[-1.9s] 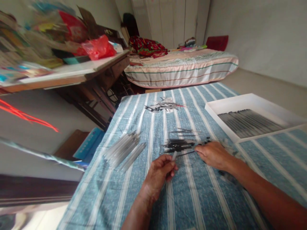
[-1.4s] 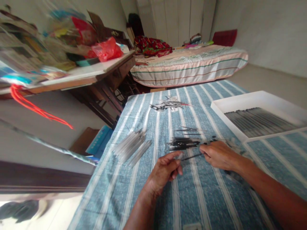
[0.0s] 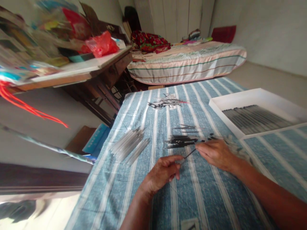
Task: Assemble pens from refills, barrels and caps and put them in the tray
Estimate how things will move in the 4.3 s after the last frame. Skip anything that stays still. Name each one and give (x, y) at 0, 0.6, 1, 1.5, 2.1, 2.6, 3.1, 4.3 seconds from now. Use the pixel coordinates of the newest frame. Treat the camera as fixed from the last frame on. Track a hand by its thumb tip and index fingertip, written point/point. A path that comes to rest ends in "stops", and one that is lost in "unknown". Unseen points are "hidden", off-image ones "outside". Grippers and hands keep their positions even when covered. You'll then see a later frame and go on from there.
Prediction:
translucent pen barrel: (179, 164) (178, 155) (182, 161) (188, 167) (188, 168) (188, 170) (188, 168) (187, 167)
small black pen tip: hidden (209, 157) (203, 157) (197, 161) (196, 162) (196, 166) (194, 165) (194, 163)
left hand: (182, 166)/(185, 160) (178, 157)/(181, 149) (183, 163)/(187, 157) (190, 170)/(194, 165) (190, 171)/(195, 166) (190, 173)/(196, 168) (189, 171)/(196, 169) (188, 171)/(194, 172)
right hand: (200, 150)/(196, 153) (207, 149)/(209, 153) (203, 160)/(205, 163) (195, 166)/(198, 164) (195, 166)/(198, 166) (195, 169)/(197, 170) (195, 167)/(195, 169) (192, 165)/(197, 170)

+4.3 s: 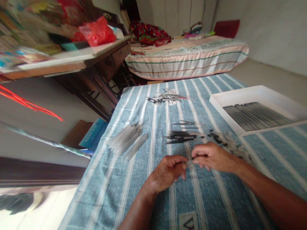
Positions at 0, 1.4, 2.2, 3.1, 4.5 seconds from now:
translucent pen barrel: (186, 163) (183, 156) (170, 152) stops
small black pen tip: (193, 159) (190, 148) (162, 135) (158, 136) (152, 140)
translucent pen cap: hidden hidden hidden (210, 134) (192, 160)
left hand: (187, 166)/(193, 167) (184, 164)/(181, 169) (176, 151)/(173, 154) (174, 150)/(172, 153) (173, 148)/(170, 148)
right hand: (191, 161)/(196, 165) (204, 133)/(209, 141) (212, 130)/(212, 134) (211, 134)/(211, 137) (194, 164)/(196, 166)

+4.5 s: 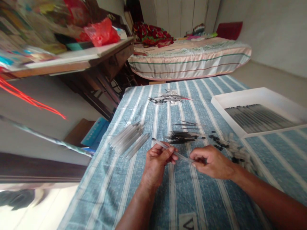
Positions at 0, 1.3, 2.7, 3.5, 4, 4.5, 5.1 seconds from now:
translucent pen barrel: (172, 151) (172, 152) (262, 116) (268, 115) hidden hidden hidden
translucent pen barrel: (138, 146) (138, 146) (138, 146) (138, 146) (145, 137) (140, 142) (161, 144)
left hand: (174, 148)/(171, 148) (177, 149)/(174, 151) (180, 146)/(178, 149) (178, 148)/(177, 150) (151, 140)/(149, 139) (143, 146)/(144, 147) (163, 145)/(161, 146)
right hand: (195, 164)/(197, 167) (189, 160)/(193, 167) (260, 116)/(259, 120) (264, 115)/(266, 121) (239, 159)/(237, 154) (227, 151)/(228, 154) (208, 143)/(210, 145)

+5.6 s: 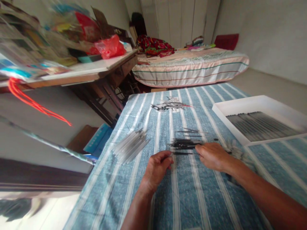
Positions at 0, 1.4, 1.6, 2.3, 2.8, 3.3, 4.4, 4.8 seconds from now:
translucent pen barrel: (168, 157) (171, 158) (174, 161) (184, 161) (185, 166) (190, 173) (189, 177) (189, 174)
black ink refill: (187, 148) (187, 150) (189, 156) hidden hidden hidden hidden hidden
small black pen tip: hidden hidden hidden hidden (229, 171) (205, 171) (195, 173) (194, 171)
left hand: (173, 159)/(174, 156) (173, 162)/(177, 157) (176, 166)/(179, 161) (182, 165)/(185, 155) (185, 167)/(188, 161) (193, 175)/(196, 171) (193, 180)/(196, 182) (190, 180)/(195, 182)
right hand: (203, 154)/(201, 155) (206, 152)/(206, 155) (206, 151)/(206, 153) (204, 158)/(199, 156) (232, 175)/(234, 178) (205, 173)/(207, 176) (196, 178)/(197, 179) (195, 174)/(198, 177)

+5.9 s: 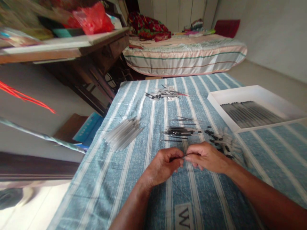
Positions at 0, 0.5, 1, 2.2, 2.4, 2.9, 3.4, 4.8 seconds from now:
translucent pen barrel: (180, 158) (180, 157) (182, 154) (167, 149) (166, 147) (168, 147) (173, 147) (255, 109)
small black pen tip: (185, 156) hidden hidden (154, 136) (149, 135) (148, 137) (151, 139) hidden
translucent pen cap: hidden hidden hidden (202, 147) (197, 157) (192, 155) (191, 153) hidden
left hand: (183, 163)/(185, 165) (185, 161)/(184, 162) (184, 159)/(185, 165) (168, 141)/(167, 142) (164, 139)/(162, 141) (164, 139)/(162, 142) (168, 140)/(166, 143) unknown
right hand: (186, 158)/(192, 164) (184, 155)/(192, 161) (186, 150)/(194, 158) (204, 151)/(203, 150) (197, 160)/(197, 159) (192, 159)/(193, 157) (190, 157)/(188, 157) (254, 109)/(254, 112)

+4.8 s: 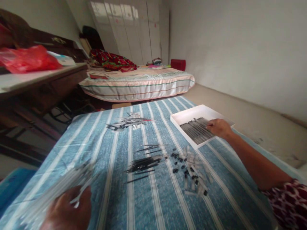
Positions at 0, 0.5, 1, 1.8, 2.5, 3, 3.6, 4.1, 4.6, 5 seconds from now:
translucent pen barrel: hidden hidden (81, 194) (110, 193) (122, 195) (127, 197) (130, 198) (135, 212) (135, 220) (136, 218)
black ink refill: hidden hidden hidden hidden (154, 172) (154, 179) (156, 181) (155, 191) (152, 201) (153, 201)
right hand: (207, 127)/(208, 129) (205, 128)/(207, 129) (205, 128)/(209, 131) (176, 156)/(179, 160) (167, 173)/(169, 178) (169, 173)/(172, 178) (170, 173)/(175, 179) (171, 174)/(176, 182) (171, 179)/(176, 187) (170, 182)/(175, 189)

